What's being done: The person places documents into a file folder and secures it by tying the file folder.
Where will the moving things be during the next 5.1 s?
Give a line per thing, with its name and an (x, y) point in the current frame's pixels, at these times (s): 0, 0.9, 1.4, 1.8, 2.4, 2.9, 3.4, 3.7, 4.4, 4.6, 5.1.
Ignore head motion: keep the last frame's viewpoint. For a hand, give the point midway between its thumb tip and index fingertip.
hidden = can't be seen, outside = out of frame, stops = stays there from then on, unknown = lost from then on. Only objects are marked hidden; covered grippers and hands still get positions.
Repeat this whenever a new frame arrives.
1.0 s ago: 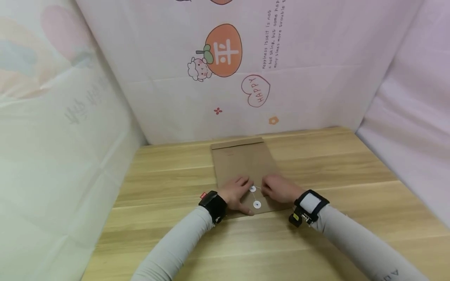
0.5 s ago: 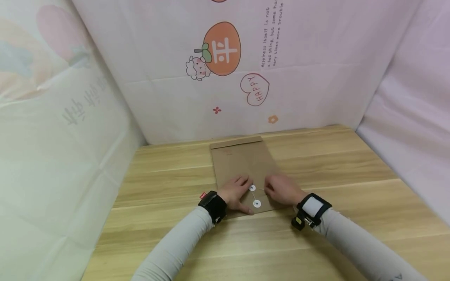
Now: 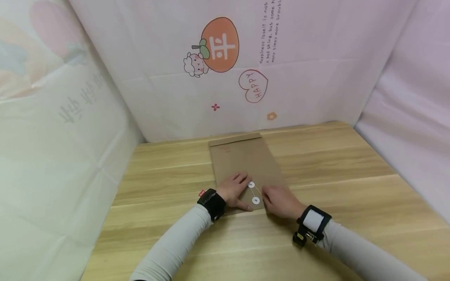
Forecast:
brown string-tie file folder: (247, 170) (240, 193) (238, 190) (231, 188) (230, 183) stops
left hand: (256, 193) (232, 181) (208, 172) unknown
right hand: (270, 198) (275, 185) (275, 178) (276, 178) (269, 168) (277, 174) (279, 177) (278, 179) (279, 192) (283, 191) (289, 178)

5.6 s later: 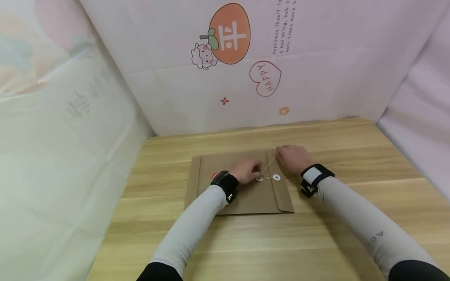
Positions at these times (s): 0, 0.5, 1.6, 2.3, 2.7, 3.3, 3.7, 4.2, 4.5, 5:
left hand: (266, 173) (262, 173) (260, 179) (261, 176) (277, 174) (281, 180) (281, 184) stops
right hand: (285, 156) (286, 155) (284, 164) (299, 171) (301, 175) (289, 178) (292, 174) (291, 178) (288, 176) (294, 182)

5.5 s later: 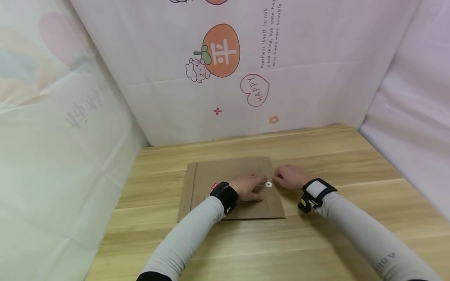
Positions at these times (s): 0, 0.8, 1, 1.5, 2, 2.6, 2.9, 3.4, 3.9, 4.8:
brown string-tie file folder: (231, 187) (231, 187) (231, 187) (231, 187) (231, 188) (239, 196) (259, 203) (268, 205) (269, 212) (269, 213)
left hand: (270, 189) (271, 190) (270, 190) (269, 188) (248, 177) (225, 191) (233, 221) (249, 193) (246, 183) (245, 183)
right hand: (282, 181) (283, 183) (283, 184) (280, 191) (275, 203) (273, 195) (265, 176) (263, 175) (260, 180) (258, 169)

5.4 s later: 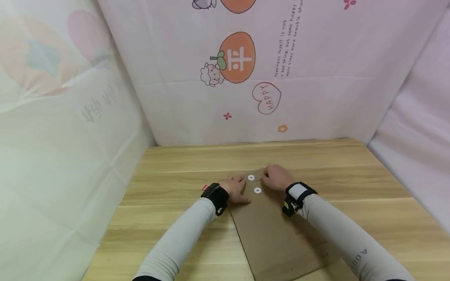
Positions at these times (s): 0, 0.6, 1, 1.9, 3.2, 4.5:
brown string-tie file folder: (275, 221) (275, 221) (275, 221) (291, 211) (288, 206) (286, 203)
left hand: (253, 190) (253, 190) (254, 190) (253, 215) (264, 193) (261, 199)
right hand: (270, 180) (269, 191) (279, 198) (270, 186) (273, 191) (273, 197)

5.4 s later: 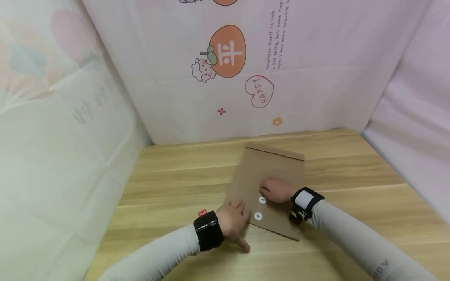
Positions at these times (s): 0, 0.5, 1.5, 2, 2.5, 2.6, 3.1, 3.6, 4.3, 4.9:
brown string-tie file folder: (268, 188) (268, 185) (256, 181) (240, 191) (240, 191) (239, 190) (233, 192) stops
left hand: (254, 228) (262, 189) (255, 189) (242, 213) (267, 196) (266, 196) (260, 193) (272, 187) (269, 179) (268, 178)
right hand: (266, 192) (270, 192) (279, 203) (273, 197) (274, 193) (273, 193) (272, 190) (272, 185) (276, 187) (278, 190)

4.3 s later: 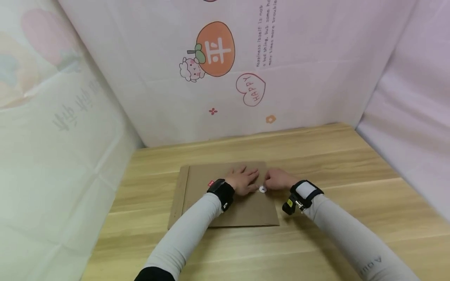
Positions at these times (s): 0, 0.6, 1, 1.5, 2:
right hand: (271, 187) (273, 190) (272, 196) (276, 196) (264, 221)

